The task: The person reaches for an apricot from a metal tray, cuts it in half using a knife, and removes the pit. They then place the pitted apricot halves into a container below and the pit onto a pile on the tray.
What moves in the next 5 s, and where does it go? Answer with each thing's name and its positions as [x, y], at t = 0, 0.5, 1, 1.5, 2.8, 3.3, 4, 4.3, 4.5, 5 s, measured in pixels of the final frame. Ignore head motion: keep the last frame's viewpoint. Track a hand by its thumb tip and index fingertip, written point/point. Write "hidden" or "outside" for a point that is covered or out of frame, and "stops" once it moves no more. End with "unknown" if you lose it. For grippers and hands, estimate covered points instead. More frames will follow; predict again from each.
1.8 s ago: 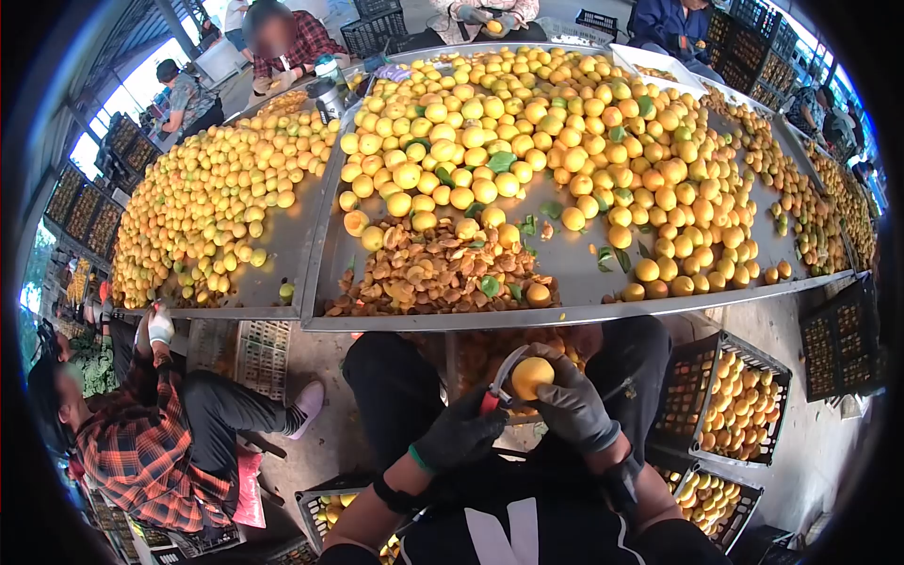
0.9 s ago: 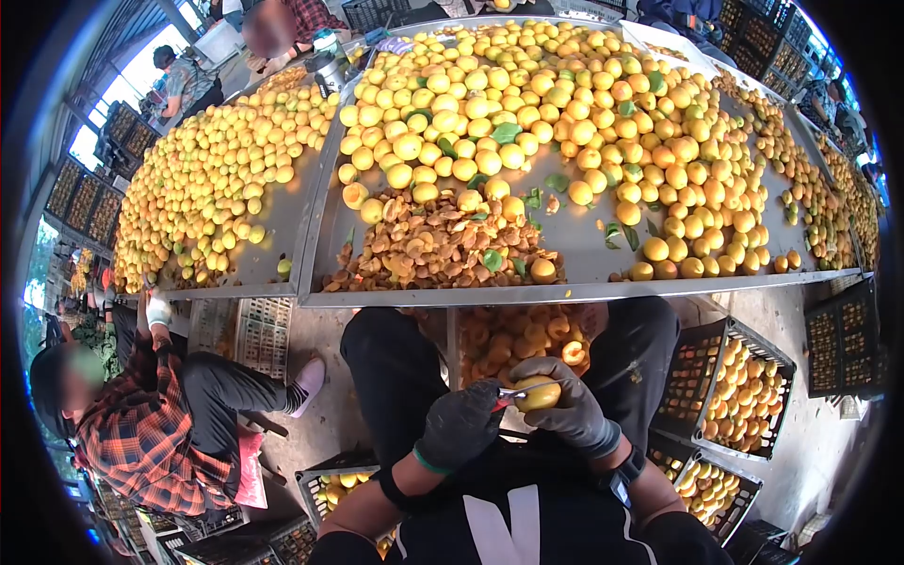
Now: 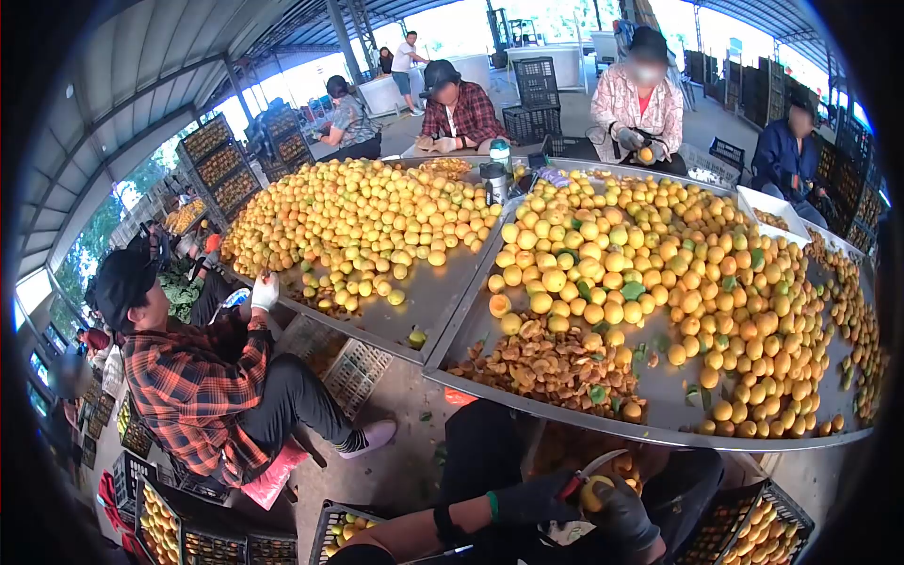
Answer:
curved knife with red handle: [578, 477] [570, 488] [583, 471] [574, 463] [568, 508] [574, 500] [583, 483] [586, 481] stops
yellow apricot: [596, 492] [588, 498] [600, 486] [615, 477] [612, 499] [612, 482] [614, 471] [611, 465] stops
left hand: [580, 512]/[581, 480] [571, 514]/[577, 492] [580, 499]/[588, 457] [576, 488]/[586, 439] [557, 516]/[568, 501] [576, 511]/[576, 490] [581, 497]/[577, 476] [590, 498]/[590, 477] [590, 490]/[589, 468] [585, 486]/[585, 461]
right hand: [603, 490]/[590, 484] [573, 505]/[583, 484] [602, 487]/[597, 469] [606, 491]/[610, 464] [585, 521]/[611, 486] [596, 500]/[611, 462] [599, 482]/[616, 450] [614, 470]/[616, 447] [610, 468]/[615, 445] [606, 467]/[610, 449]

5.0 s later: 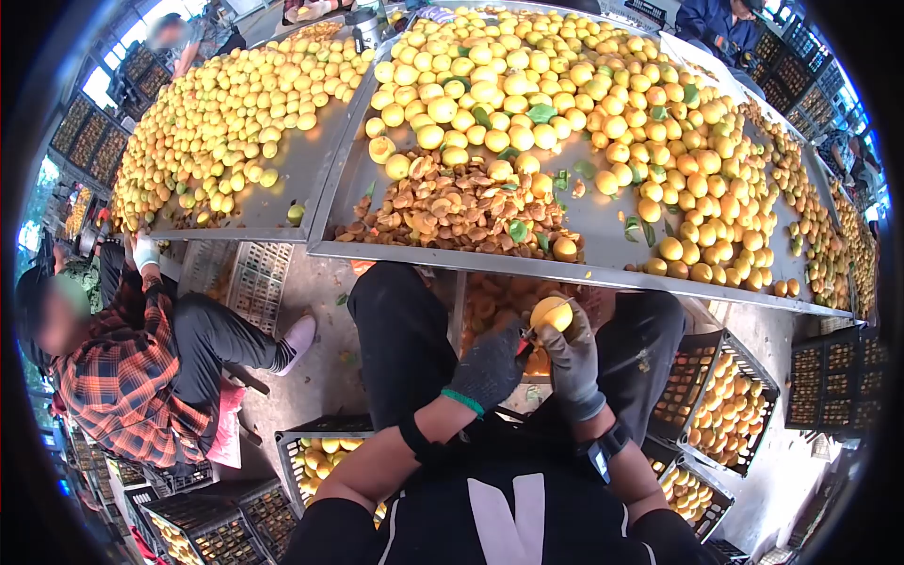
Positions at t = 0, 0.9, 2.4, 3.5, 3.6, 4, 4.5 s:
curved knife with red handle: [527, 336] [530, 335] [523, 343] [508, 336] [508, 338] [501, 342] [538, 384]
yellow apricot: [551, 316] [555, 318] [551, 332] [518, 358] [517, 357] [528, 359] [530, 381]
left hand: [530, 349]/[522, 318] [517, 339]/[520, 320] [513, 355]/[515, 333] [537, 373]/[507, 315] [541, 375]/[510, 314] [547, 368]/[528, 338] [541, 413]/[541, 341]
right hand: [551, 324]/[549, 300] [568, 317]/[544, 302] [555, 330]/[547, 321] [542, 362]/[517, 361] [535, 368]/[517, 355] [553, 363]/[527, 352] [511, 398]/[515, 360]

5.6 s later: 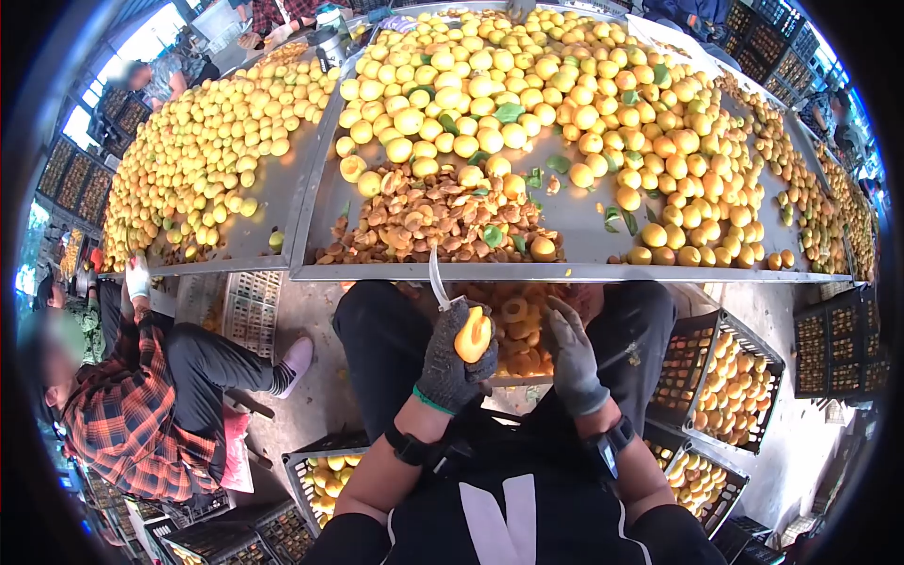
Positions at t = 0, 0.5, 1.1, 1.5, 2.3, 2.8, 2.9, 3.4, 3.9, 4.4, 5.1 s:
curved knife with red handle: [445, 305] [432, 320] [427, 309] [421, 303] [404, 310] [399, 307] [398, 307] [383, 304] [382, 299] [391, 296] [380, 318]
left hand: [457, 306]/[486, 315] [456, 322]/[457, 318] [450, 307]/[460, 305] [447, 301]/[461, 297] [426, 309]/[442, 302] [421, 304]/[438, 296] [419, 305]/[437, 297] [401, 306]/[421, 294] [400, 298]/[418, 286] [412, 292]/[428, 283] [392, 316]/[413, 301]
right hand: [556, 314]/[540, 302] [539, 322]/[541, 310] [525, 288]/[516, 275] [520, 285]/[501, 287] [524, 315]/[525, 304] [551, 360]/[545, 344] [547, 364]/[541, 344] [530, 323]/[519, 308] [515, 358]/[504, 318] [538, 328]/[547, 301] [486, 353]/[482, 329]

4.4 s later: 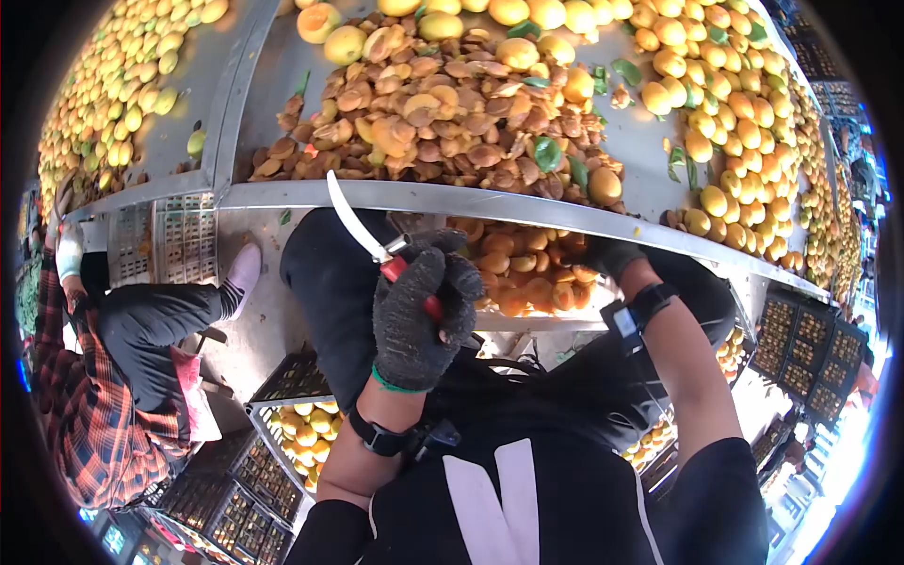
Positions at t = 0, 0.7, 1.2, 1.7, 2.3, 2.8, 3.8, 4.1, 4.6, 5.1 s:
curved knife with red handle: [387, 258] [382, 334] [348, 352] [463, 304] [508, 285] [509, 283] [513, 288] [512, 297] [507, 295] [525, 300]
orange-yellow apricot: hidden hidden hidden hidden [808, 125] [769, 160] [770, 198] [699, 198] [681, 218] [681, 218]
left hand: [427, 255]/[452, 235] [403, 326]/[445, 302] [355, 338]/[394, 324] [473, 306]/[509, 276] [529, 299]/[531, 316] [529, 287]/[531, 314] [538, 304]/[545, 291] [538, 318]/[542, 295] [532, 323]/[541, 297] [550, 327]/[553, 304]
right hand: [559, 268]/[569, 231] [487, 287]/[485, 257] [500, 287]/[484, 265] [504, 346]/[489, 329] [757, 121]/[775, 102] [732, 159]/[742, 142] [693, 185]/[713, 151] [659, 161]/[659, 160] [783, 198]/[787, 179] [678, 226]/[692, 195]

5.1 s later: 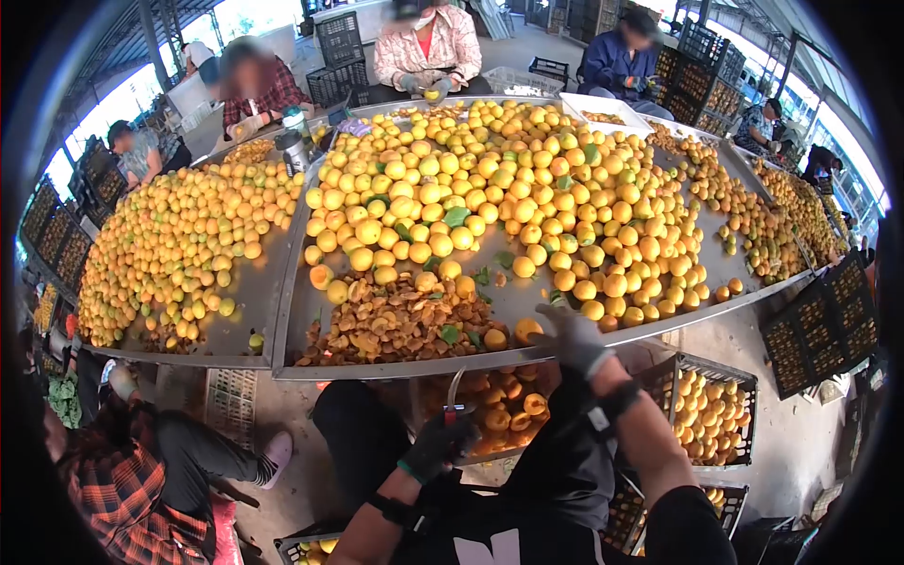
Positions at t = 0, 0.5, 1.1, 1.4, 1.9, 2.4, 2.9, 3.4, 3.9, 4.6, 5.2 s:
curved knife with red handle: [451, 411] [445, 418] [445, 436] [467, 454] [462, 452] [472, 465] [469, 472] [471, 479] [475, 463] [457, 462] [469, 474]
orange-yellow apricot: [528, 331] [498, 415] [493, 438] [498, 447] [501, 450] [497, 458] [493, 462] [491, 469] [493, 459] [515, 433] [506, 445]
left hand: [468, 422]/[473, 413] [466, 435]/[468, 423] [474, 461]/[463, 437] [494, 478]/[483, 443] [485, 468]/[463, 442] [476, 471]/[470, 450] [469, 480]/[464, 455] [476, 486]/[468, 464] [476, 480]/[471, 447] [475, 470]/[465, 448] [472, 478]/[467, 458]
right hand: [534, 336]/[543, 314] [511, 406]/[479, 395] [477, 456]/[479, 430] [480, 460]/[477, 446] [488, 475]/[485, 441] [484, 478]/[482, 446] [480, 484]/[483, 450] [480, 490]/[485, 457] [483, 474]/[485, 451] [504, 462]/[507, 414] [489, 478]/[495, 434]

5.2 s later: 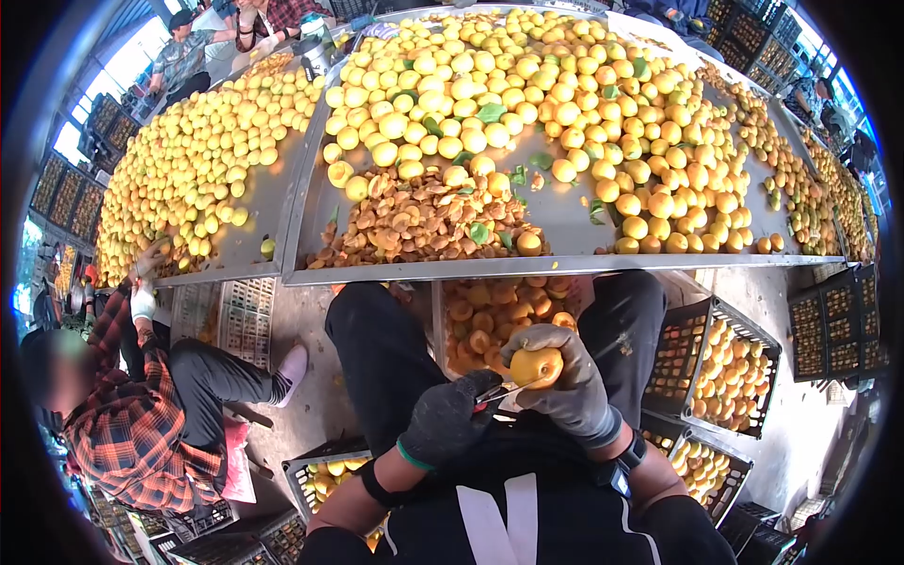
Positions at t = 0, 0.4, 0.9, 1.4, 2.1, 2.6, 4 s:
curved knife with red handle: [489, 397] [488, 389] [486, 380] [492, 372] [502, 365] [499, 353] [484, 349]
orange-yellow apricot: [537, 366] [534, 361] [531, 360] [528, 356] [536, 343] [529, 326] [509, 332]
left hand: [493, 402]/[489, 378] [485, 398]/[488, 370] [487, 386]/[485, 363] [486, 382]/[489, 354] [501, 377]/[492, 341] [504, 361]/[490, 337] [479, 356]/[480, 315]
right hand: [514, 405]/[526, 351] [514, 397]/[527, 343] [511, 390]/[526, 341] [504, 382]/[527, 337] [548, 369]/[531, 305] [545, 337]/[528, 300] [511, 336]/[500, 319]

